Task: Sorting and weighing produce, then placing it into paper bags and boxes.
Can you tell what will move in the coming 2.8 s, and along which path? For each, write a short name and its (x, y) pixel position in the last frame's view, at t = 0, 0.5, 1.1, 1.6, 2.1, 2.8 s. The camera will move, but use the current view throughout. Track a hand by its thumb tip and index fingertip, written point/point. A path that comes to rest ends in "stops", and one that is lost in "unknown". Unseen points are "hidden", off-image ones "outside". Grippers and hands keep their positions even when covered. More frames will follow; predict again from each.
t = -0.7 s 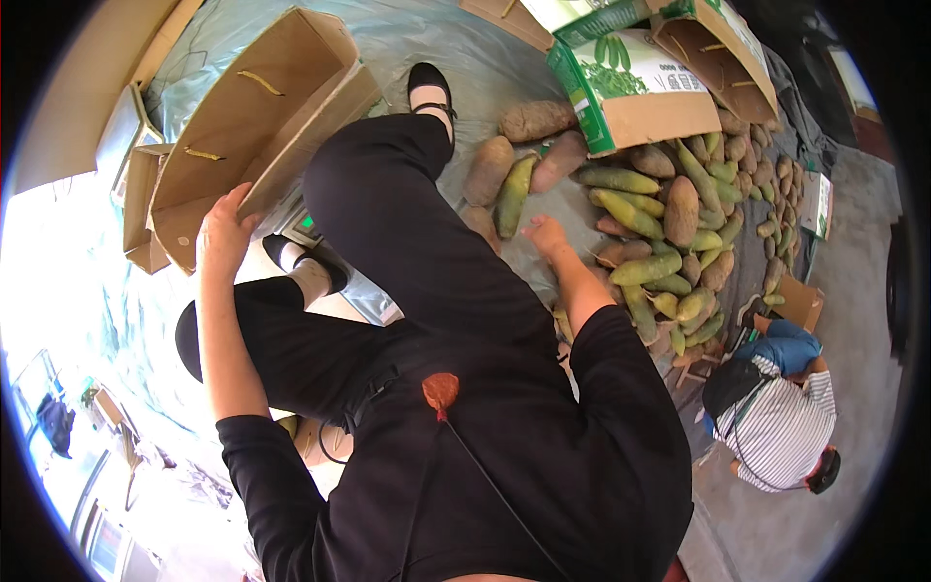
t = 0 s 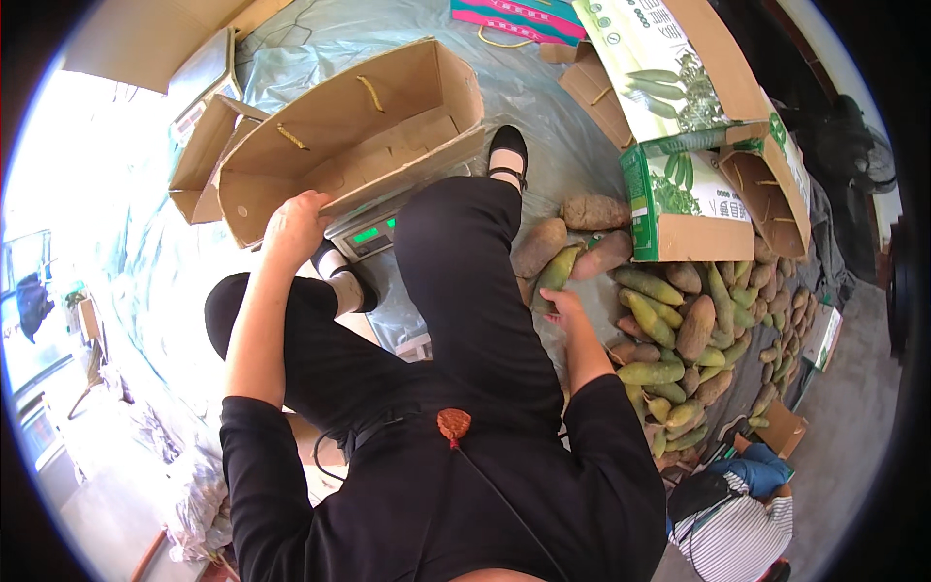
long green radish: (554, 275) (584, 216) (379, 123) (406, 158) stops
right hand: (539, 290)/(546, 290) (570, 263)/(581, 230) (431, 124)/(411, 104) (556, 163)/(556, 145) (577, 298)/(585, 293) (581, 256)/(607, 264)

